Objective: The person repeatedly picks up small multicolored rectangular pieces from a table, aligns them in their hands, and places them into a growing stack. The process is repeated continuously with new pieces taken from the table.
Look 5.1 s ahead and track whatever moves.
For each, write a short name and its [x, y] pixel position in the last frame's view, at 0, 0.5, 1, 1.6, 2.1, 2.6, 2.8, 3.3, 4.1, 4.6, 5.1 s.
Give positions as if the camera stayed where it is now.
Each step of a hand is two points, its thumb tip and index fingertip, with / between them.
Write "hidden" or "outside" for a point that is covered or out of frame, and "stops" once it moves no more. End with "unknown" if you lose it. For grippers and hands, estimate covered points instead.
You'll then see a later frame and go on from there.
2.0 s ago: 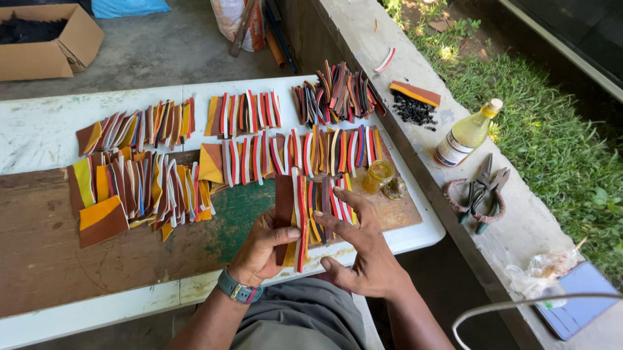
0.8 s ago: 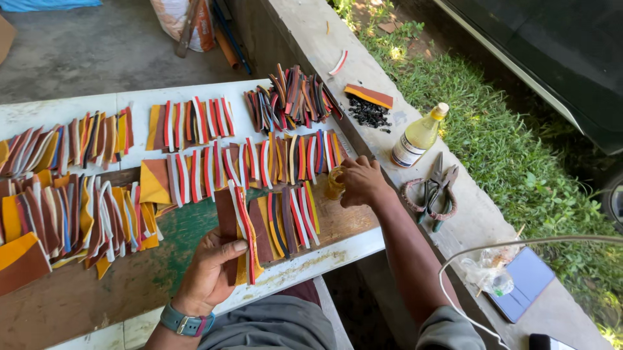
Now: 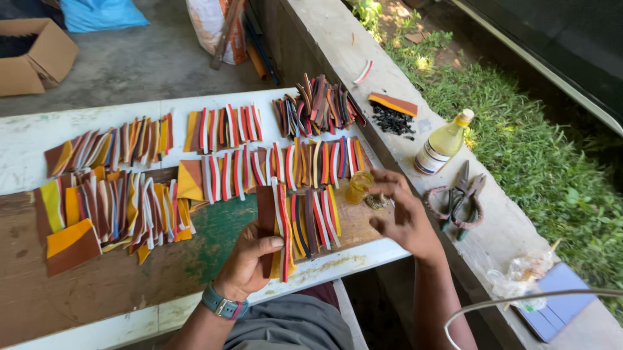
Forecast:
brown and yellow leather piece with red-white strip: [275, 229] [273, 234] [250, 216] [262, 220] [255, 218] [252, 218] [256, 226] [262, 228] [264, 229] [265, 234] [279, 224]
left hand: [277, 241]/[291, 224] [277, 246]/[289, 224] [266, 227]/[264, 215] [266, 247]/[276, 231] [258, 241]/[263, 226] [255, 242]/[259, 226] [259, 253]/[264, 238] [268, 257]/[271, 244] [258, 255]/[270, 233] [273, 261]/[273, 240] [288, 239]/[279, 222]
right hand: [371, 224]/[367, 193] [318, 289]/[301, 245] [284, 258]/[299, 216] [300, 282]/[289, 255] [291, 322]/[278, 278] [273, 318]/[268, 278] [279, 310]/[276, 261] [288, 309]/[280, 258] [284, 312]/[279, 260] [309, 304]/[301, 260] [371, 223]/[378, 204]

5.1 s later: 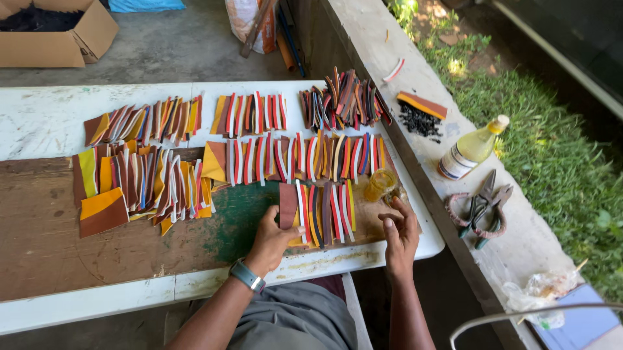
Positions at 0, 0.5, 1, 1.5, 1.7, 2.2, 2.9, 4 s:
brown and yellow leather rectangle: [103, 211] [103, 211] [103, 211] [103, 211] [107, 207] [59, 194] [54, 198] [32, 202]
left hand: [303, 228]/[294, 210] [304, 233]/[274, 193] [158, 225]/[139, 212] [126, 231]/[75, 198] [130, 232]/[99, 203] [62, 206]/[57, 204] [55, 207]/[50, 206] [28, 214]/[22, 212]

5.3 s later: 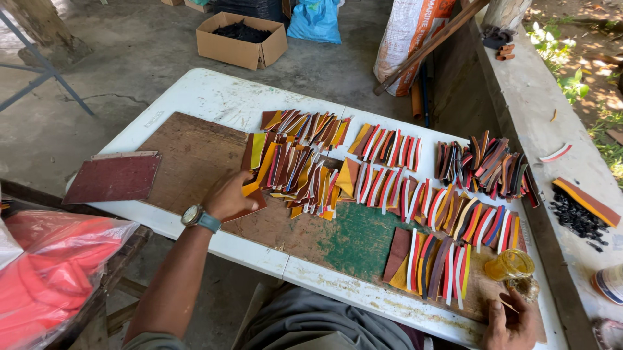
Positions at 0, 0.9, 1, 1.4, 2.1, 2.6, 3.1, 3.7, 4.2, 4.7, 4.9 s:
brown and yellow leather rectangle: [248, 200] hidden hidden hidden [382, 242] [372, 266] [366, 253] [364, 254] [365, 260] [361, 251] [342, 241]
red, black and white leather strip: hidden hidden hidden hidden [393, 236] [400, 259] [389, 264] [387, 264] [385, 272] [376, 244] [372, 239]
left hand: [254, 207]/[247, 177] [277, 175]/[259, 162] [274, 176]/[260, 169] [265, 172]/[257, 172] [380, 264]/[377, 263] [378, 263]/[384, 255] [365, 256]/[367, 242] [364, 256]/[365, 243] [358, 244]/[370, 241] [366, 252]/[365, 235] [349, 239]/[347, 225]
right hand: [498, 301]/[512, 296] [498, 303]/[513, 295] [498, 304]/[512, 296] [493, 301]/[508, 291] [385, 255]/[424, 234] [394, 268]/[414, 242] [392, 266]/[416, 243] [390, 265]/[415, 241] [386, 267]/[410, 241] [393, 258]/[419, 234] [388, 254]/[421, 226]

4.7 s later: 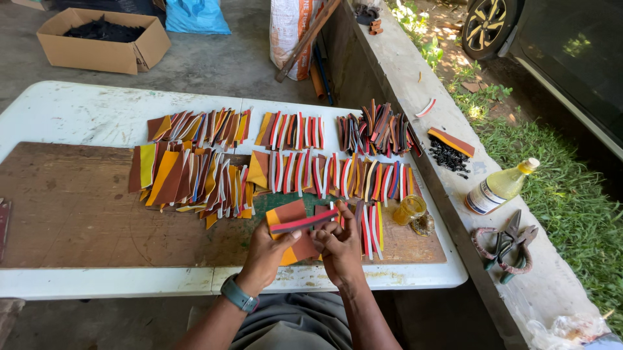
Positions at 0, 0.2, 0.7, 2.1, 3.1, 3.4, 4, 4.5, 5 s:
brown and yellow leather rectangle: [292, 233] [272, 229] [273, 237] [264, 217] [279, 236] [280, 237] [275, 222] [278, 217] [263, 215]
red, black and white leather strip: [304, 223] [299, 218] [280, 229] [316, 240] [306, 241] [306, 241] [292, 216] [307, 208] [325, 228]
left hand: [296, 233]/[292, 216] [277, 225]/[273, 212] [272, 230]/[274, 220] [263, 232]/[260, 215] [284, 225]/[284, 215] [289, 223]/[290, 213] [287, 213]/[285, 194] [284, 206]/[279, 190] [272, 206]/[272, 188]
right hand: [321, 230]/[340, 202] [316, 229]/[340, 194] [292, 220]/[317, 193] [325, 229]/[344, 195] [311, 228]/[327, 197] [309, 228]/[326, 199] [307, 229]/[319, 210] [311, 225]/[324, 216] [339, 231]/[348, 196]

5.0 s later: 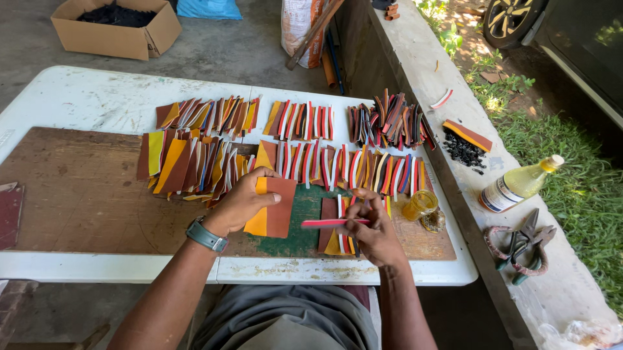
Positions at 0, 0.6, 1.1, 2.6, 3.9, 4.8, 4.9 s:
brown and yellow leather rectangle: [271, 207] [298, 224] [298, 224] [280, 176] [280, 224] [280, 217] [277, 218]
red, black and white leather strip: [333, 223] [323, 231] [322, 228] [332, 217] [324, 207] [307, 216] [306, 215]
left hand: [280, 198]/[281, 180] [308, 216]/[309, 199] [308, 215]/[308, 199] [276, 183]/[273, 168] [286, 213]/[280, 200] [289, 213]/[276, 186] [288, 211]/[274, 185]
right hand: [347, 226]/[357, 191] [327, 220]/[340, 178] [325, 218]/[340, 177] [338, 208]/[352, 181] [322, 219]/[337, 198] [309, 227]/[322, 204] [309, 227]/[322, 204]

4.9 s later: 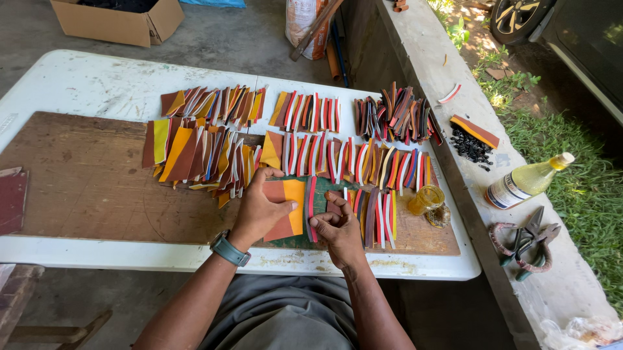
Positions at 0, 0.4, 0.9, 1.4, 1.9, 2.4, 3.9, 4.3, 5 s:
brown and yellow leather rectangle: [283, 210] [283, 209] [284, 210] [284, 211] [295, 220] [310, 271] [312, 222] [314, 215] [350, 234]
red, black and white leather strip: [311, 208] [310, 209] [310, 209] [311, 209] [315, 212] [308, 252] [315, 228] [317, 219] [350, 245]
left hand: [294, 203]/[280, 177] [295, 203]/[282, 178] [296, 205]/[284, 179] [296, 205]/[285, 179] [305, 213]/[293, 187] [302, 215]/[320, 247] [301, 218]/[306, 216] [304, 221]/[306, 215] [355, 231]/[364, 223]
right hand: [314, 219]/[328, 197] [313, 220]/[327, 197] [314, 222]/[327, 196] [313, 223]/[332, 192] [315, 228]/[335, 196] [328, 249]/[341, 224] [428, 217]/[430, 192] [432, 214]/[433, 189] [388, 260]/[384, 219]

